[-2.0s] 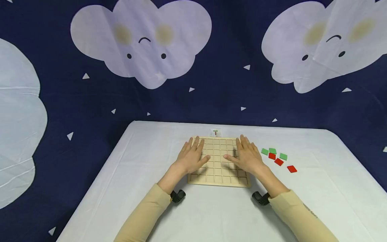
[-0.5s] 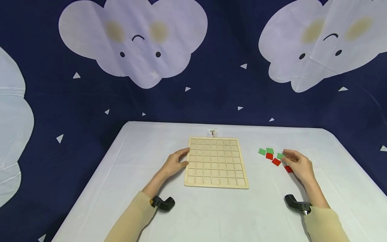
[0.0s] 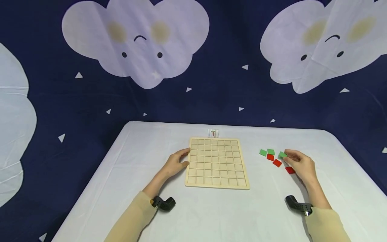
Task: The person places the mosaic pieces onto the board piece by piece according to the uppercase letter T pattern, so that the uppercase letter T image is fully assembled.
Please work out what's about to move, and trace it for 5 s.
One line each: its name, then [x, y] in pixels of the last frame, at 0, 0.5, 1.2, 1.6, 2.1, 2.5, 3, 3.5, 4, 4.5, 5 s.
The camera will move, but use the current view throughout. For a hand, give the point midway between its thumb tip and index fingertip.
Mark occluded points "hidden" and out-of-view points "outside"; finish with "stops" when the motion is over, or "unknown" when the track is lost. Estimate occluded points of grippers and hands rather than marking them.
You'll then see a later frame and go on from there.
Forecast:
green square mosaic tile: [282, 155] [274, 136] [224, 135] [212, 138] [208, 144] [208, 148] stops
right hand: [287, 154] [277, 136] [227, 133] [214, 137] [210, 143] [209, 147] [210, 141] [245, 132] [277, 143] [276, 152] [277, 151]

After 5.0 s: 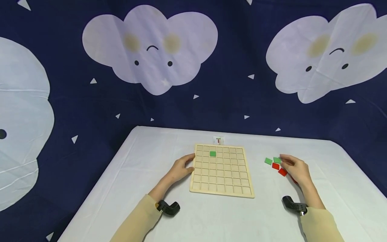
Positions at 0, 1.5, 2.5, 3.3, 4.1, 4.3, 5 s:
green square mosaic tile: [278, 160] [241, 137] [221, 147] [220, 154] stops
right hand: [282, 159] [246, 137] [225, 147] [223, 153] [240, 138] [255, 139] [275, 156]

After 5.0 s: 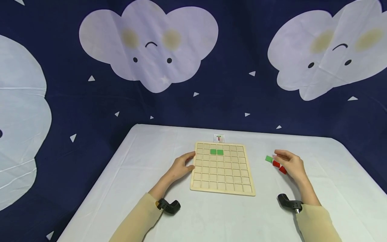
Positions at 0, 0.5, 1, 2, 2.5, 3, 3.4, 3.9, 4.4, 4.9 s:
green square mosaic tile: [269, 159] [269, 159] [271, 158] [255, 142] [234, 140] [228, 148] [227, 153] stops
right hand: [276, 154] [273, 159] [275, 158] [259, 142] [237, 140] [231, 147] [230, 151] [230, 150] [252, 137] [295, 153]

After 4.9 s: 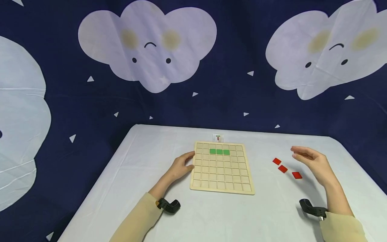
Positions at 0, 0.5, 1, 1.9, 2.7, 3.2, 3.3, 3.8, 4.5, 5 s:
red square mosaic tile: [297, 175] [297, 175] [297, 176] [301, 156] [241, 140] [227, 143] [224, 145] [221, 152] [220, 157] [220, 157]
right hand: [293, 152] [305, 171] [302, 175] [304, 157] [244, 139] [230, 143] [228, 145] [224, 151] [221, 157] [221, 157]

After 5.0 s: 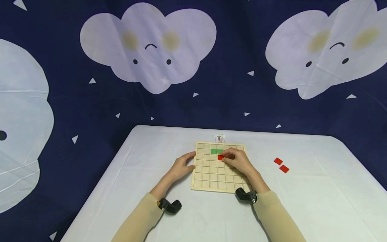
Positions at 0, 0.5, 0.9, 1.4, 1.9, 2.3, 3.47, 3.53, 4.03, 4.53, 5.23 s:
red square mosaic tile: [284, 169] [284, 169] [284, 169] [284, 169] [284, 169] [284, 168] [247, 146] [242, 145] [226, 148] [221, 157] [221, 164]
right hand: [222, 157] [229, 145] [266, 143] [297, 157] [291, 167] [289, 168] [252, 145] [247, 145] [230, 148] [225, 156] [223, 163]

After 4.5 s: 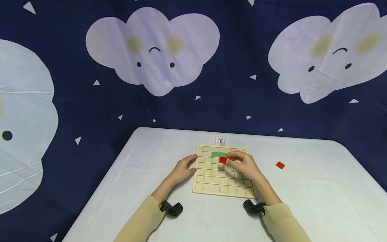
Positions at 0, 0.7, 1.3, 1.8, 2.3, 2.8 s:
right hand: [227, 159] [225, 166] [224, 166] [228, 158] [271, 146] [287, 157]

